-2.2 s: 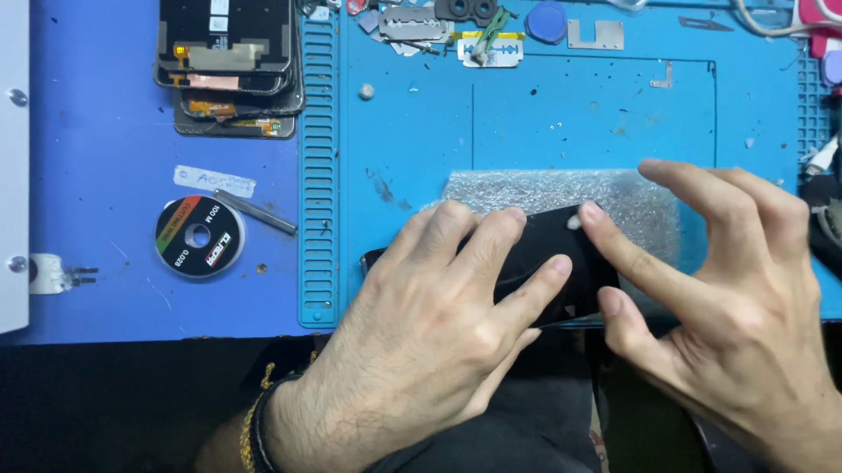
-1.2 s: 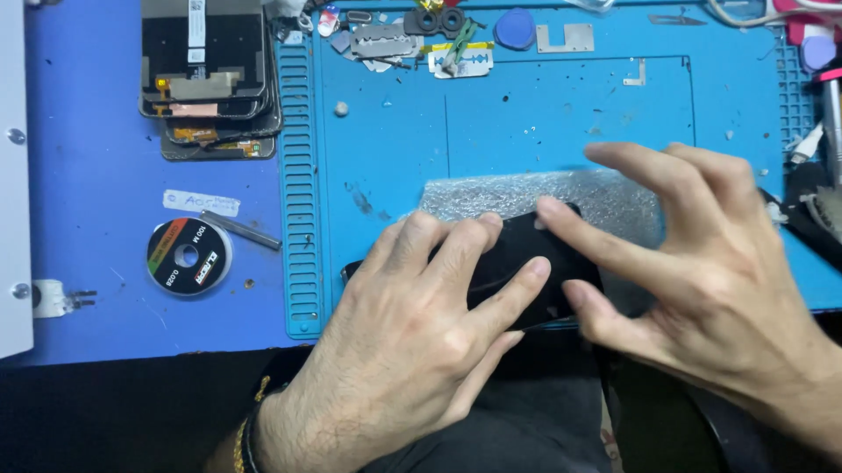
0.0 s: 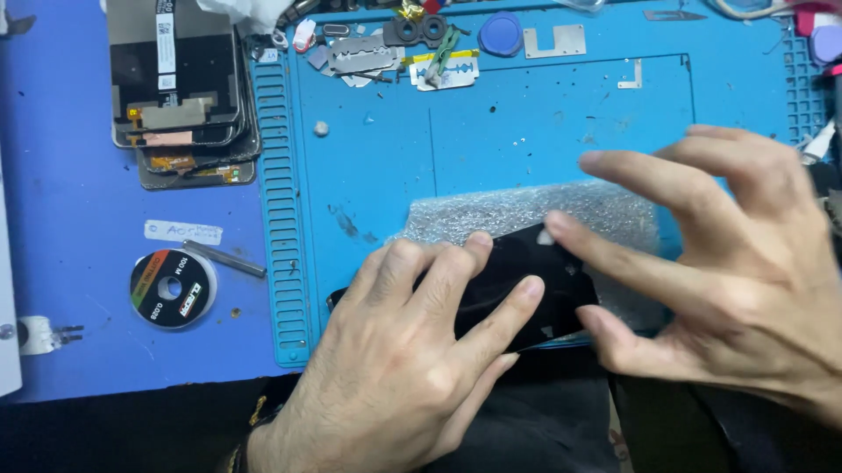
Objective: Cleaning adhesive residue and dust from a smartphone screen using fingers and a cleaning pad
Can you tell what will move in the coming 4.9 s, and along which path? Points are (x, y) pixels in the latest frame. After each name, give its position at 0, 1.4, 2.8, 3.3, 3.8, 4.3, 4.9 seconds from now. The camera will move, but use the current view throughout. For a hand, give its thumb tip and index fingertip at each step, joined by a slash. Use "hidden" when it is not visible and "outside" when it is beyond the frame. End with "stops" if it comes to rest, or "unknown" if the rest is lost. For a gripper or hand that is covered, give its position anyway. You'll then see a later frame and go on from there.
small whitish ball of adhesive: (545, 236) hidden hidden (565, 252) (567, 252) (565, 241) (562, 228)
right hand: (586, 306)/(553, 223) (602, 309)/(560, 239) (553, 304)/(545, 215) (587, 328)/(569, 245) (578, 336)/(569, 246) (552, 311)/(534, 221) (585, 311)/(568, 225)

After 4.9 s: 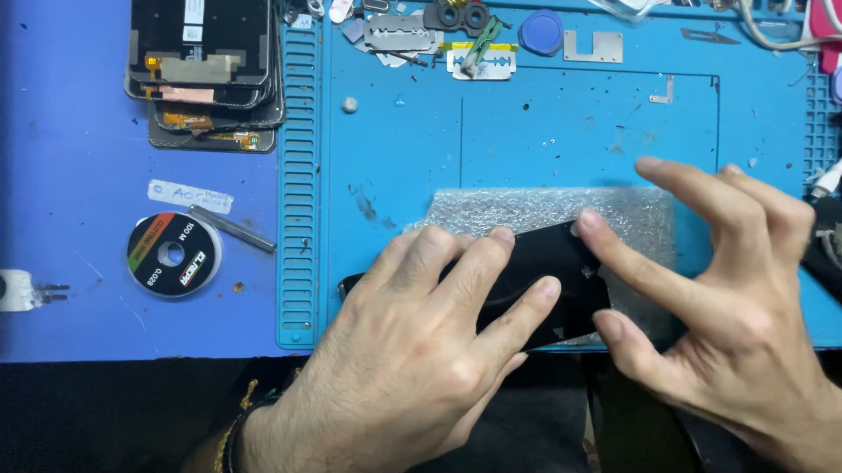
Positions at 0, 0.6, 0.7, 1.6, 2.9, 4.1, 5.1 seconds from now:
small whitish ball of adhesive: (575, 230) (578, 239) (579, 240) hidden (578, 248) hidden hidden
left hand: (524, 348)/(550, 278) (519, 339)/(543, 279) (514, 347)/(548, 278) (541, 380)/(548, 275) (522, 354)/(553, 276) (527, 347)/(558, 277) (520, 363)/(564, 282)
right hand: (592, 314)/(581, 228) (596, 299)/(564, 229) (622, 297)/(587, 232) (608, 297)/(570, 227) (616, 309)/(584, 234) (621, 325)/(588, 246) (594, 340)/(593, 237)

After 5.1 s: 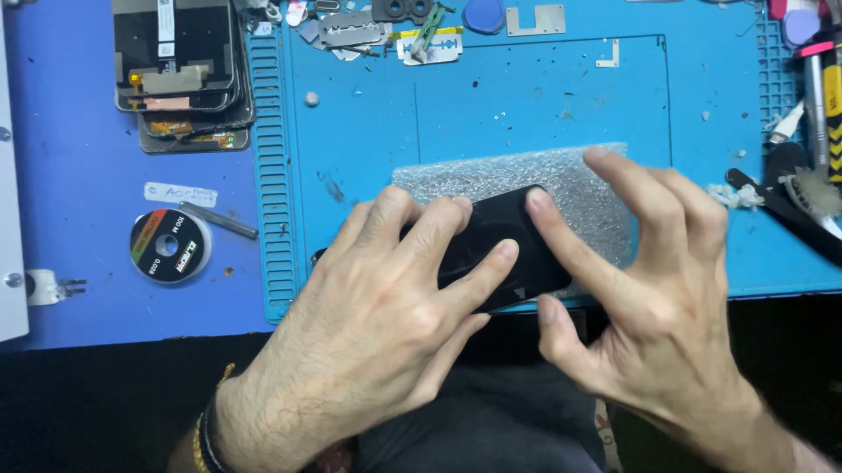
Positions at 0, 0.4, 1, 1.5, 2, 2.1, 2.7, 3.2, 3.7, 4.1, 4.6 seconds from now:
small whitish ball of adhesive: hidden hidden (521, 199) (525, 204) (528, 208) (535, 217) (530, 208) (528, 211) (538, 226) (534, 214) (530, 210)
right hand: (539, 294)/(532, 200) (541, 294)/(529, 207) (549, 280)/(530, 199) (545, 282)/(533, 200) (539, 274)/(534, 192) (547, 289)/(542, 207) (545, 278)/(540, 195) (536, 285)/(536, 199) (548, 298)/(542, 214) (535, 286)/(543, 205) (535, 281)/(536, 199)

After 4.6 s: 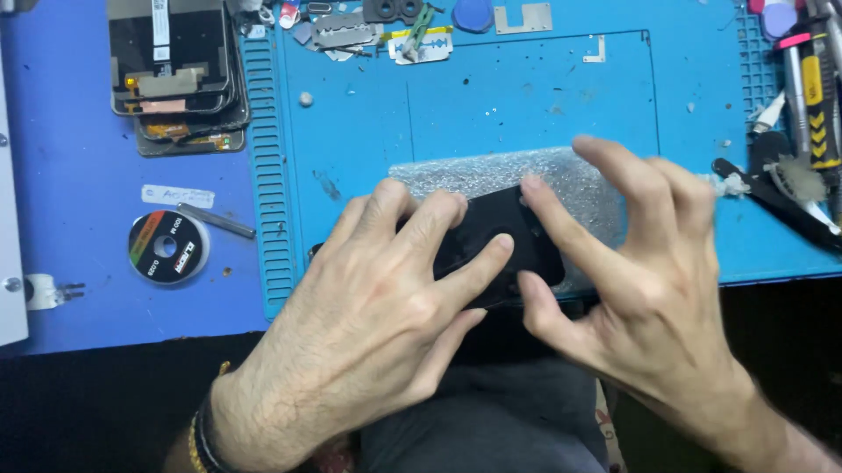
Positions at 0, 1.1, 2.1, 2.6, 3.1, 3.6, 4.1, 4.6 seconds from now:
small whitish ball of adhesive: (524, 200) (536, 220) (539, 224) (538, 218) (529, 207) (529, 212) (541, 221) (537, 221)
right hand: (529, 270)/(529, 188) (533, 298)/(537, 197) (552, 296)/(544, 209) (548, 296)/(546, 206) (530, 288)/(541, 200) (525, 280)/(538, 199) (530, 285)/(545, 207) (551, 299)/(545, 210)

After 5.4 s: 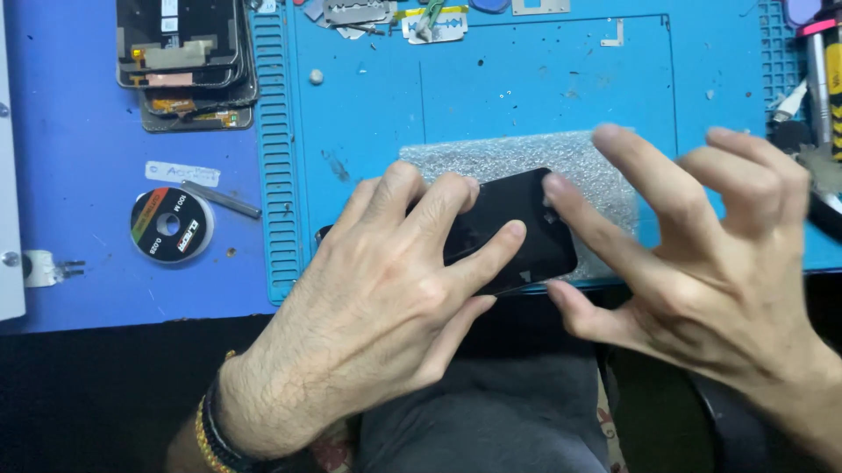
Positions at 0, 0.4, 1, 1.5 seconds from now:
right hand: (537, 292)/(547, 183) (549, 290)/(553, 184) (536, 310)/(555, 192) (508, 291)/(548, 183)

